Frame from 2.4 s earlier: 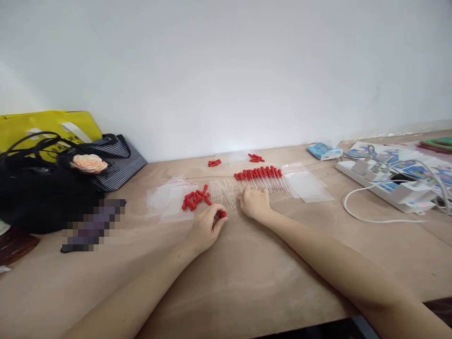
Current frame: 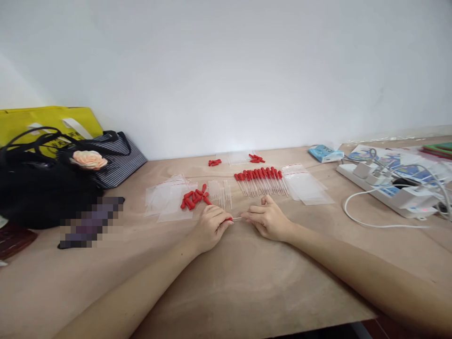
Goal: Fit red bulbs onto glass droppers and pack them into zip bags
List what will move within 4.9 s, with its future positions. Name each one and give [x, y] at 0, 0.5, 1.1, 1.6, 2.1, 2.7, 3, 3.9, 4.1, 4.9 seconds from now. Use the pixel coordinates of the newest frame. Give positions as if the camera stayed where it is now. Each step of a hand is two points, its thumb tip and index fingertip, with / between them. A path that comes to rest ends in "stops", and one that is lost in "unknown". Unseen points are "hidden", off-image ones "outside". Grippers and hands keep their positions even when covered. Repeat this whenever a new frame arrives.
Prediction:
red rubber bulb: [230, 219] [229, 222] [241, 186] hidden hidden hidden hidden hidden hidden hidden
glass dropper tube: [239, 218] [238, 222] [251, 194] hidden hidden hidden hidden hidden hidden hidden
red rubber bulb: hidden hidden hidden hidden hidden [231, 221] [233, 221] [229, 211] [226, 213] [230, 221]
glass dropper tube: hidden hidden hidden hidden hidden [244, 195] [246, 207] [241, 213] [240, 215] [240, 220]
left hand: [232, 220]/[232, 223] [234, 223]/[234, 227] [217, 212]/[218, 203] [213, 212]/[213, 208] [212, 205]/[210, 201] [239, 226]/[233, 221] [234, 222]/[237, 222] [230, 211]/[233, 213] [231, 213]/[232, 216] [235, 222]/[236, 224]
right hand: [250, 218]/[241, 220] [243, 221]/[238, 224] [257, 202]/[252, 199] [247, 184]/[248, 184] [228, 194]/[234, 197] [244, 196]/[245, 197] [255, 212]/[249, 210] [250, 219]/[245, 218] [249, 220]/[244, 219] [246, 219]/[242, 223]

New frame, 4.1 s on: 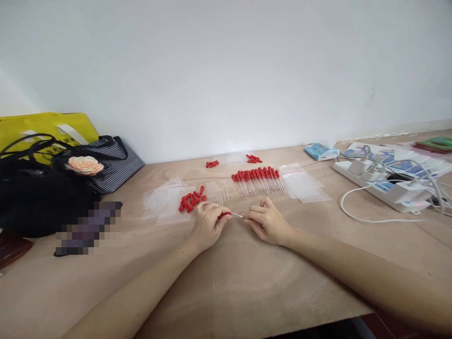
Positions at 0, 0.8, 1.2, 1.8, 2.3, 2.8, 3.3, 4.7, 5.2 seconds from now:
red rubber bulb: [225, 215] [229, 222] [231, 219] [252, 175] hidden hidden hidden hidden hidden
glass dropper tube: [238, 216] [238, 221] [239, 219] [254, 184] hidden hidden hidden hidden hidden
red rubber bulb: hidden hidden hidden hidden hidden hidden [193, 194] [228, 217] [232, 214]
glass dropper tube: hidden hidden hidden hidden hidden hidden [241, 199] [246, 210] [243, 212]
left hand: [229, 215]/[230, 217] [234, 222]/[234, 225] [234, 221]/[235, 223] [216, 213]/[213, 212] [215, 212]/[213, 212] [205, 206]/[199, 204] [202, 198]/[204, 194] [230, 218]/[231, 217] [232, 218]/[236, 216]
right hand: [248, 220]/[242, 220] [244, 220]/[241, 224] [244, 220]/[242, 222] [250, 181]/[250, 179] [236, 184]/[239, 185] [227, 188]/[230, 190] [246, 204]/[251, 205] [254, 213]/[248, 211] [251, 216]/[245, 214]

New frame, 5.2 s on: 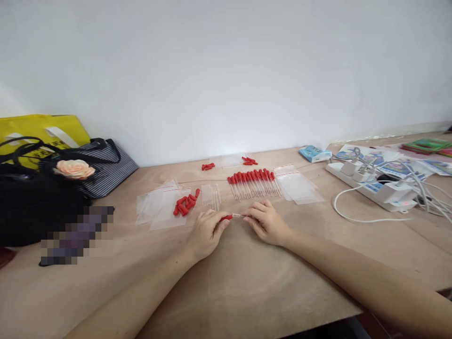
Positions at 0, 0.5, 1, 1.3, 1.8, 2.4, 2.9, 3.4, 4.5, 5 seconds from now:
red rubber bulb: [227, 218] [224, 223] [227, 227] [226, 223] [251, 176] hidden hidden hidden hidden hidden
glass dropper tube: [239, 216] [235, 221] [237, 226] [235, 222] [256, 184] hidden hidden hidden hidden hidden
red rubber bulb: hidden hidden hidden hidden hidden hidden hidden [213, 210] [224, 216] [222, 215]
glass dropper tube: hidden hidden hidden hidden hidden hidden [218, 192] [237, 217] [239, 210] [235, 214]
left hand: [228, 221]/[232, 219] [229, 223]/[231, 225] [233, 229]/[232, 232] [230, 225]/[231, 226] [221, 223]/[217, 228] [222, 223]/[218, 228] [192, 204]/[190, 202] [213, 211]/[212, 208] [225, 218]/[228, 215] [225, 216]/[228, 216]
right hand: [246, 220]/[240, 217] [245, 224]/[236, 222] [242, 226]/[237, 228] [241, 225]/[234, 223] [254, 182]/[253, 180] [229, 192]/[232, 196] [221, 194]/[223, 196] [248, 217]/[251, 217] [248, 212]/[244, 212] [242, 218]/[236, 218]

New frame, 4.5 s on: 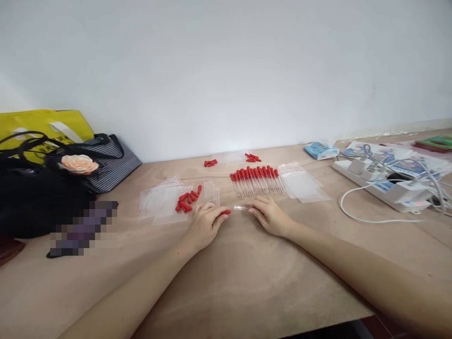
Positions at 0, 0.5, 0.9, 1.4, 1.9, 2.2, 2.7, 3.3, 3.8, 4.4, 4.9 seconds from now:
red rubber bulb: [226, 213] [225, 212] [225, 217] [227, 223] [227, 223] [227, 219] [229, 181] [227, 178] stops
glass dropper tube: [242, 207] [237, 211] [237, 216] [237, 222] [237, 221] [235, 219] [236, 189] hidden hidden [230, 190] [230, 190]
red rubber bulb: hidden hidden hidden hidden hidden hidden hidden hidden [182, 207] [230, 221] [228, 215]
glass dropper tube: hidden hidden hidden hidden hidden hidden hidden hidden [216, 195] [252, 206] [244, 212]
left hand: [227, 215]/[230, 212] [227, 213]/[230, 213] [230, 218]/[230, 221] [233, 223]/[232, 226] [233, 224]/[233, 227] [231, 220]/[230, 224] [197, 211]/[195, 199] [183, 209]/[189, 208] [183, 208]/[190, 202] [229, 225]/[228, 220] [230, 216]/[232, 217]
right hand: [251, 210]/[246, 209] [245, 216]/[238, 215] [246, 218]/[242, 220] [243, 222]/[242, 226] [242, 223]/[241, 227] [241, 222]/[237, 222] [238, 192]/[236, 189] [223, 190]/[227, 191] [217, 194]/[222, 198] [257, 209]/[252, 209] [254, 215]/[249, 214]

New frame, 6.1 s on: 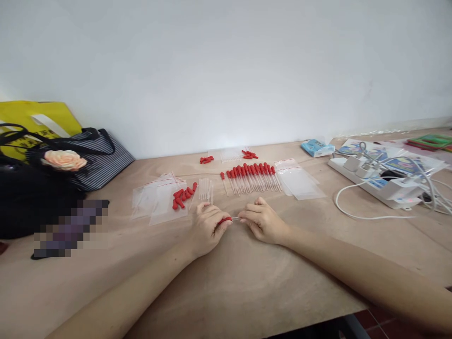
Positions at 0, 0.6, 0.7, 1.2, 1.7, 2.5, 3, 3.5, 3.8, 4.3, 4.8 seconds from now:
red rubber bulb: [226, 219] [226, 218] [223, 217] [227, 171] [226, 174] hidden hidden hidden hidden hidden hidden
glass dropper tube: [235, 218] [235, 218] [234, 216] [233, 181] hidden hidden hidden hidden hidden hidden hidden
red rubber bulb: hidden hidden hidden hidden [169, 198] [167, 201] [219, 215] [221, 212] [220, 211] [220, 216] [222, 222]
glass dropper tube: hidden hidden hidden hidden hidden [210, 190] [245, 197] [236, 210] [234, 211] [232, 216] [233, 220]
left hand: [230, 220]/[230, 224] [229, 219]/[230, 219] [228, 219]/[228, 217] [194, 202]/[192, 197] [174, 204]/[177, 202] [164, 204]/[163, 200] [214, 221]/[222, 216] [222, 214]/[224, 215] [222, 213]/[225, 214] [224, 216]/[226, 219] [227, 222]/[228, 225]
right hand: [243, 219]/[238, 221] [238, 219]/[235, 217] [240, 218]/[237, 217] [235, 181]/[235, 180] [226, 182]/[226, 184] [211, 195]/[214, 196] [250, 201]/[245, 200] [245, 214]/[240, 213] [242, 215]/[236, 214] [240, 220]/[233, 219] [240, 219]/[236, 222]

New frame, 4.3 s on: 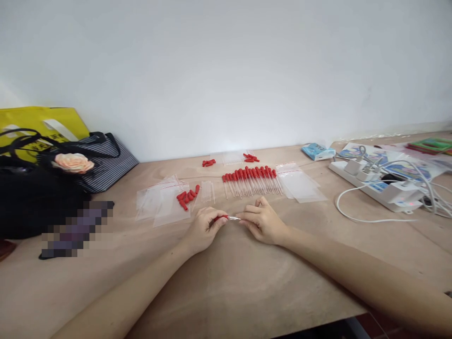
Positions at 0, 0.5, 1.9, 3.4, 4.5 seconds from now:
red rubber bulb: [222, 218] [225, 224] [237, 172] hidden hidden
red rubber bulb: hidden hidden hidden [217, 214] [226, 211]
left hand: [227, 218]/[228, 221] [230, 224]/[231, 227] [218, 219]/[218, 220] [214, 217]/[215, 217] [224, 215]/[230, 212]
right hand: [242, 222]/[236, 221] [243, 221]/[238, 224] [238, 182]/[236, 180] [253, 217]/[257, 218] [246, 210]/[243, 213]

